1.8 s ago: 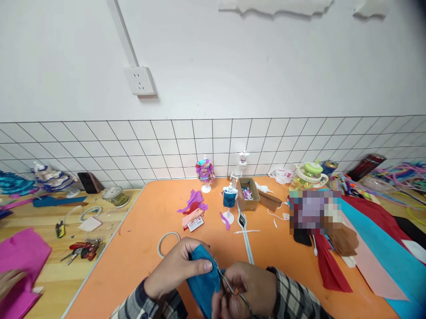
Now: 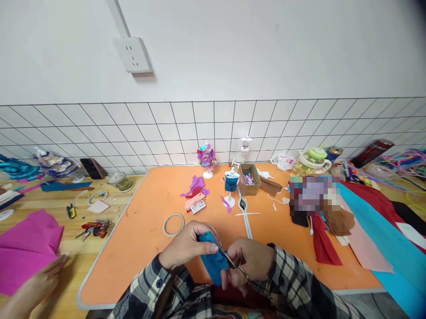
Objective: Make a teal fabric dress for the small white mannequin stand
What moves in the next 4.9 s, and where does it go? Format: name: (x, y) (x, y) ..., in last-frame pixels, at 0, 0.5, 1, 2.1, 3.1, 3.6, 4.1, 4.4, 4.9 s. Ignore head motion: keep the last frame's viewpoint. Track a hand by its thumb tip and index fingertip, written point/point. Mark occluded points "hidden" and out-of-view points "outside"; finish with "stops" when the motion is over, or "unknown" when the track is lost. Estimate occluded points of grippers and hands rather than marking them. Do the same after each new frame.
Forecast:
teal fabric piece: (213, 260) (212, 257) (211, 261) (210, 262) (210, 264) (204, 244) (214, 245) (204, 233) (209, 224)
metal scissors: (230, 261) (230, 258) (229, 260) (228, 258) (228, 258) (242, 233) (251, 235) stops
left hand: (220, 252)/(218, 251) (216, 245)/(216, 243) (219, 249)/(215, 250) (219, 245)/(215, 244) (221, 250)/(216, 250) (205, 218)/(208, 222) (209, 221)/(212, 213) (195, 221)/(199, 212) (208, 239)/(212, 235)
right hand: (232, 283)/(224, 292) (231, 276)/(220, 288) (232, 279)/(222, 288) (228, 269)/(218, 281) (228, 269)/(221, 286) (239, 244)/(231, 245) (251, 245)/(253, 233) (252, 245)/(254, 235) (252, 241)/(254, 240)

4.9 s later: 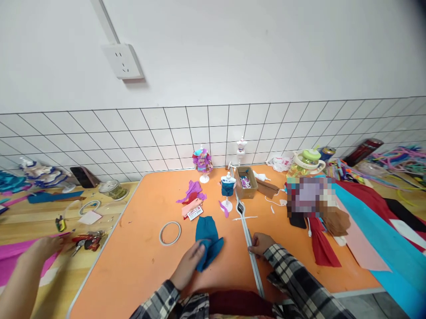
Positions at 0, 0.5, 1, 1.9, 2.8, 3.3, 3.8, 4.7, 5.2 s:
teal fabric piece: (206, 232) (209, 232) (227, 236) (228, 235) (226, 248) (224, 252) stops
teal fabric offcut: (210, 253) (209, 277) (186, 201) stops
left hand: (206, 248)/(210, 243) (206, 295)/(208, 291) (178, 207)/(179, 193) (182, 214)/(180, 204) (211, 267)/(221, 239) (218, 261)/(222, 241) (215, 260)/(216, 236) (211, 255)/(213, 234) (212, 258)/(215, 238)
right hand: (251, 247)/(253, 246) (219, 249)/(213, 242) (231, 252)/(228, 246) (229, 253)/(224, 251) (236, 249)/(232, 229) (238, 261)/(231, 240) (246, 234)/(242, 229) (250, 219)/(250, 219) (247, 215)/(245, 214)

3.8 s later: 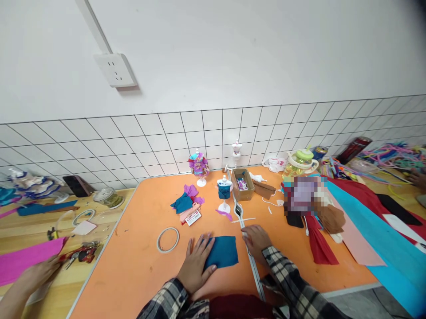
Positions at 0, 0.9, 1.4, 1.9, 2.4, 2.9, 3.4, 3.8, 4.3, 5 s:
white double-sided tape strip: (243, 221) (243, 221) (239, 221) (221, 247) (227, 230) (228, 236) (214, 263) (218, 261) (223, 244) (217, 241)
small purple fabric scrap: (225, 214) (225, 214) (225, 214) (217, 255) (213, 253) (169, 213) (169, 218) stops
left hand: (214, 264)/(214, 240) (210, 259)/(211, 238) (211, 263)/(213, 242) (215, 241)/(220, 228) (220, 248)/(225, 253) (175, 210)/(171, 203) (228, 242)/(229, 254) (228, 259)/(228, 255) (220, 247)/(222, 245) (221, 242)/(220, 248)
right hand: (245, 236)/(241, 231) (248, 221)/(248, 220) (245, 216)/(243, 216) (233, 235)/(231, 238) (241, 223)/(238, 224) (243, 231)/(239, 232) (231, 251)/(226, 257) (236, 253)/(226, 254) (225, 240)/(224, 243) (224, 249)/(219, 248)

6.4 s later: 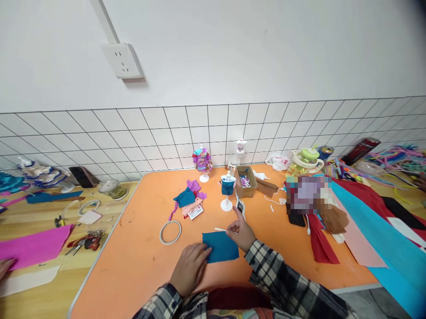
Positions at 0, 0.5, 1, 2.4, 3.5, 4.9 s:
white double-sided tape strip: (222, 229) (209, 237) (210, 236) (215, 233) hidden hidden
left hand: (202, 258)/(210, 245) (212, 266)/(215, 252) (212, 264)/(215, 254) (212, 264)/(215, 248) (215, 263)/(219, 250) (214, 264)/(218, 250)
right hand: (230, 230)/(235, 207) (216, 236)/(218, 215) (217, 235)/(219, 214) (220, 232)/(222, 215) (244, 215)/(251, 198) (244, 225)/(244, 217)

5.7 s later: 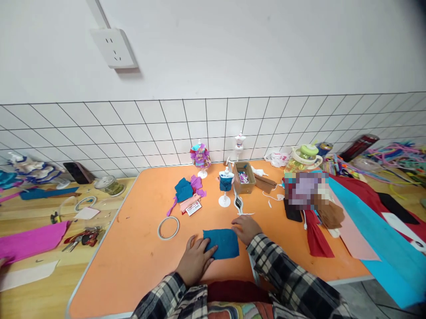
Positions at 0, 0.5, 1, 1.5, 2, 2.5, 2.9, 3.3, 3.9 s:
left hand: (214, 259)/(219, 246) (214, 236)/(213, 226) (214, 237)/(214, 231) (213, 236)/(213, 237) (208, 234)/(213, 235) (207, 234)/(211, 237) (211, 237)/(210, 240) (209, 236)/(212, 234) (206, 238)/(208, 239)
right hand: (235, 227)/(234, 224) (231, 237)/(232, 233) (232, 235)/(231, 234) (232, 237)/(232, 237) (232, 236)/(231, 236) (233, 236)/(230, 238) (233, 241)/(231, 240) (230, 232)/(232, 233) (231, 237)/(231, 236)

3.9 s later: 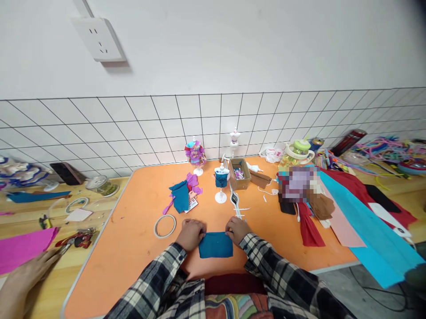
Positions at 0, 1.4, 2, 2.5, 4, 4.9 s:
teal fabric piece: (216, 245) (217, 242) (214, 242) (217, 245) (216, 218) (219, 223)
left hand: (203, 235)/(205, 235) (205, 238)/(207, 236) (213, 231)/(215, 220) (215, 238)/(215, 238) (207, 228)/(209, 236) (213, 251)/(219, 249)
right hand: (227, 233)/(228, 232) (226, 229)/(226, 227) (222, 231)/(221, 231) (224, 231)/(222, 230) (210, 243)/(203, 232) (223, 245)/(215, 243)

